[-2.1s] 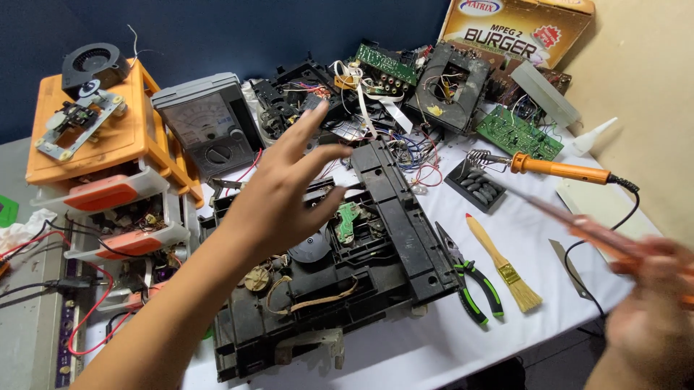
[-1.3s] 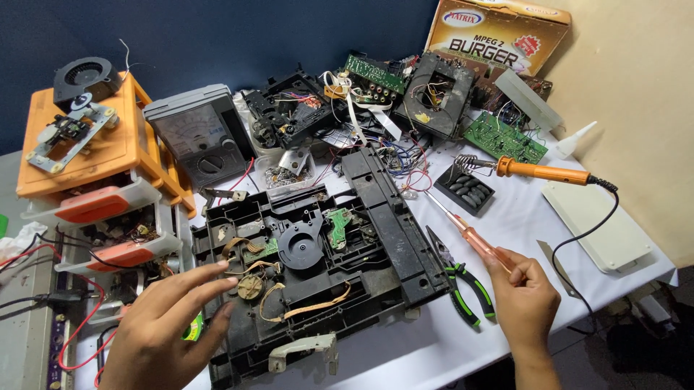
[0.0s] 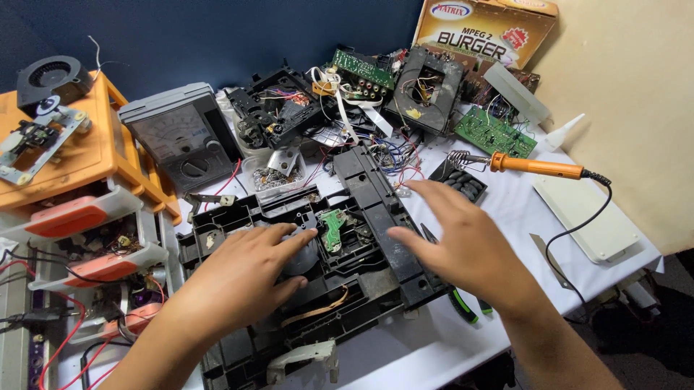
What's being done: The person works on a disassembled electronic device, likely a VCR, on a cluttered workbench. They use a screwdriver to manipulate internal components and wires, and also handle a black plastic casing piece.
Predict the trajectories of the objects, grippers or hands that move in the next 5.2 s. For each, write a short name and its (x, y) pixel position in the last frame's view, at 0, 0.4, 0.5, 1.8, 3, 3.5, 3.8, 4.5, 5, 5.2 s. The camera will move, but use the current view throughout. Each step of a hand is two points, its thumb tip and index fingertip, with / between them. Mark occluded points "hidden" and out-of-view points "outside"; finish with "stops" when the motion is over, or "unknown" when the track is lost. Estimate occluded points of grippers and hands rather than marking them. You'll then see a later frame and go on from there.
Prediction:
long black plastic casing piece: (388, 224) (389, 223) (393, 217) (483, 93) (393, 45) (392, 50) (404, 50) stops
left hand: (303, 282)/(314, 231) (307, 281)/(315, 239) (308, 280)/(314, 243) (257, 295)/(269, 252) (211, 352)/(226, 318) (214, 340)/(224, 304) (232, 309)/(244, 269) (247, 253)/(245, 222) (248, 179)/(251, 142) (256, 58)/(290, 47)
right hand: (396, 232)/(406, 182) (368, 226)/(374, 190) (375, 214)/(376, 179) (512, 74)/(488, 76) (411, 41)/(395, 50) (401, 38)/(392, 26) unknown

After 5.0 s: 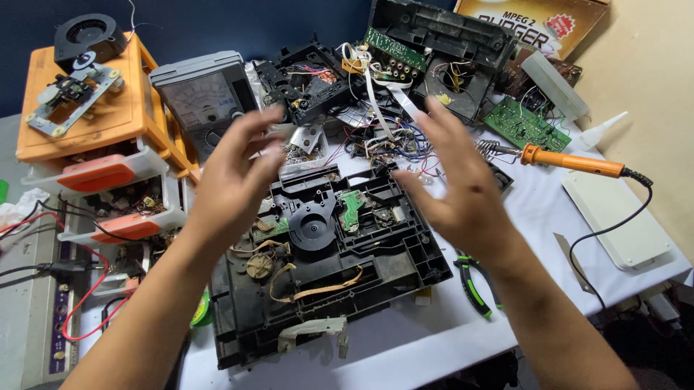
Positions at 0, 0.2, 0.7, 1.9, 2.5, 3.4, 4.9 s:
left hand: (280, 146)/(284, 111) (296, 23)/(329, 15) (241, 26)/(272, 7) (284, 322)/(288, 264) (297, 258)/(301, 207) (327, 253)/(336, 189) outside/(171, 375)
right hand: (395, 178)/(408, 115) (275, 160)/(282, 75) (383, 79)/(389, 42) (420, 237)/(398, 201) (430, 242)/(416, 208) (445, 253)/(439, 226) (421, 219)/(418, 201)

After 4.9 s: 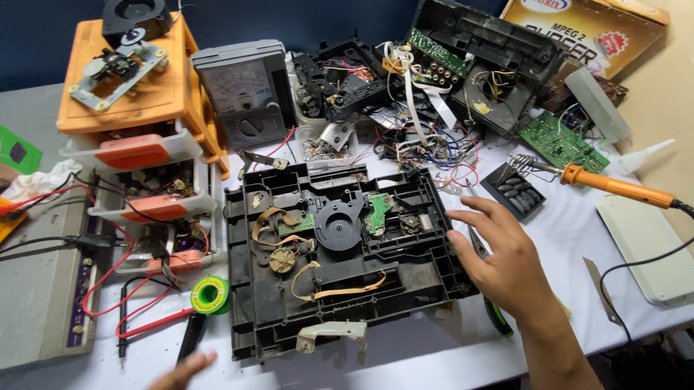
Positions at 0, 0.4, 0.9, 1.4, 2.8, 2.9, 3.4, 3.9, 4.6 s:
left hand: outside/(185, 364) (249, 281)/(246, 237) (275, 276)/(270, 235) (270, 277)/(266, 237) (270, 278)/(270, 239) stops
right hand: (451, 233)/(449, 214) (439, 221)/(433, 222) (426, 218)/(434, 229) (424, 222)/(427, 234) (439, 223)/(433, 224) (437, 226)/(430, 222) (427, 230)/(416, 228) (430, 224)/(424, 223) (425, 224)/(424, 231)

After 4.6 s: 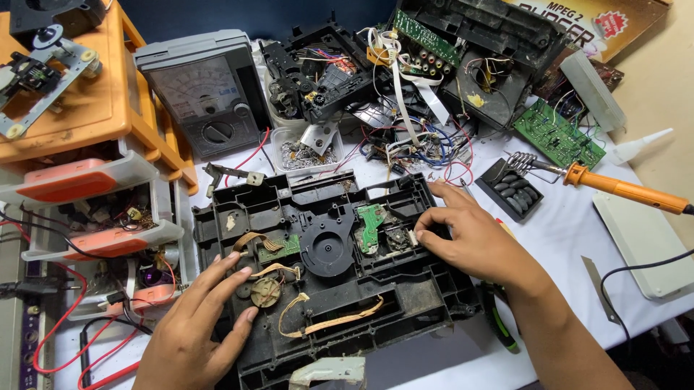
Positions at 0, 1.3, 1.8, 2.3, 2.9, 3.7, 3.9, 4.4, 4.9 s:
left hand: (251, 313)/(248, 272) (252, 313)/(249, 266) (252, 312)/(249, 265) (253, 313)/(249, 264) (250, 316)/(242, 270) (299, 287)/(308, 242) (358, 259)/(362, 212) (380, 244)/(373, 197) (254, 282)/(253, 240)
right hand: (419, 234)/(417, 240) (420, 234)/(413, 236) (419, 231)/(417, 239) (421, 231)/(420, 239) (420, 232)/(413, 235) (489, 251)/(483, 232) (481, 243)/(484, 227) (477, 239)/(477, 225) (469, 231)/(469, 220)

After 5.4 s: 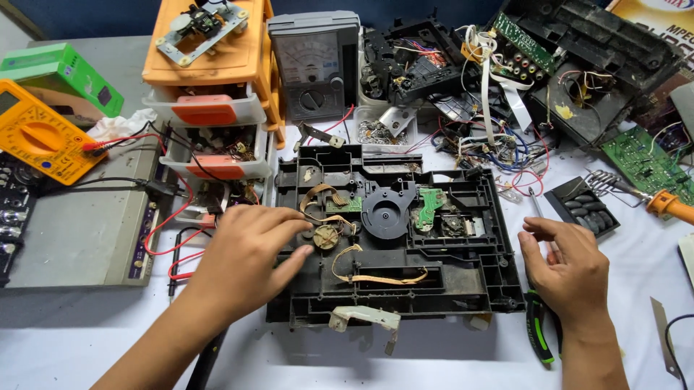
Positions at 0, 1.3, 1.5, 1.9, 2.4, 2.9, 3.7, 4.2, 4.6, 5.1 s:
tan ribbon cable: (371, 278) (371, 278) (371, 278) (371, 278) (376, 279) (369, 279) (375, 280) (375, 270) (365, 276) (351, 282)
left hand: (309, 248)/(308, 229) (332, 247)/(323, 219) (334, 249)/(326, 219) (318, 247)/(318, 198) (358, 263)/(345, 259) (340, 270)/(319, 267) (325, 287)/(358, 277) (322, 258)/(313, 280) (326, 264)/(317, 276) (347, 275)/(333, 279)
right hand: (527, 234)/(527, 225) (531, 233)/(537, 215) (532, 231)/(538, 215) (531, 231)/(542, 211) (529, 231)/(540, 212) (538, 231)/(548, 210) (426, 287)/(428, 284) (416, 256)/(419, 247) (374, 258)/(369, 227) (360, 264)/(374, 278)

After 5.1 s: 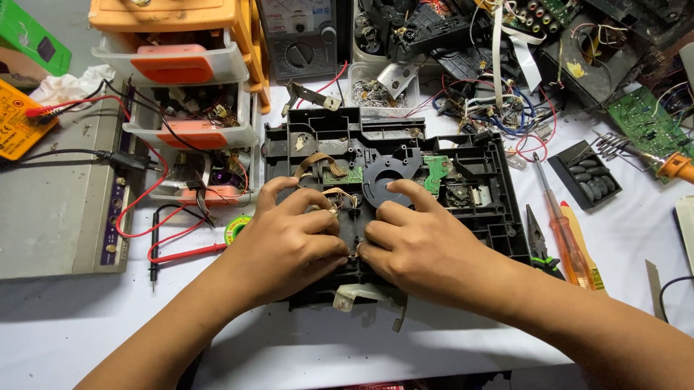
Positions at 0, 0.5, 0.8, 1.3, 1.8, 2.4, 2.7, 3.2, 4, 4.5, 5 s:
orange-handled screwdriver: (560, 225) (560, 225) (560, 225) (560, 225) (560, 225) (560, 225) (560, 225) (560, 225) (560, 225) (560, 225) (578, 219)
tan ribbon cable: (354, 256) hidden hidden hidden (354, 246) (352, 249) (349, 252) (422, 122) hidden hidden hidden
left hand: (351, 250)/(336, 254) (344, 254)/(329, 258) (348, 255)/(331, 259) (348, 253)/(337, 257) (346, 251)/(342, 247) (347, 249)/(338, 252) (346, 250)/(336, 255) (321, 243)/(313, 185) (317, 246)/(316, 191) (350, 262)/(359, 229) (373, 229)/(386, 187)
right hand: (366, 237)/(381, 252) (356, 243)/(379, 259) (360, 241)/(378, 261) (368, 255)/(386, 258) (357, 245)/(368, 254) (359, 247)/(367, 251) (359, 245)/(365, 248) (430, 108)/(434, 121) (566, 203)/(594, 130) (536, 226)/(525, 208) (575, 251)/(578, 220)

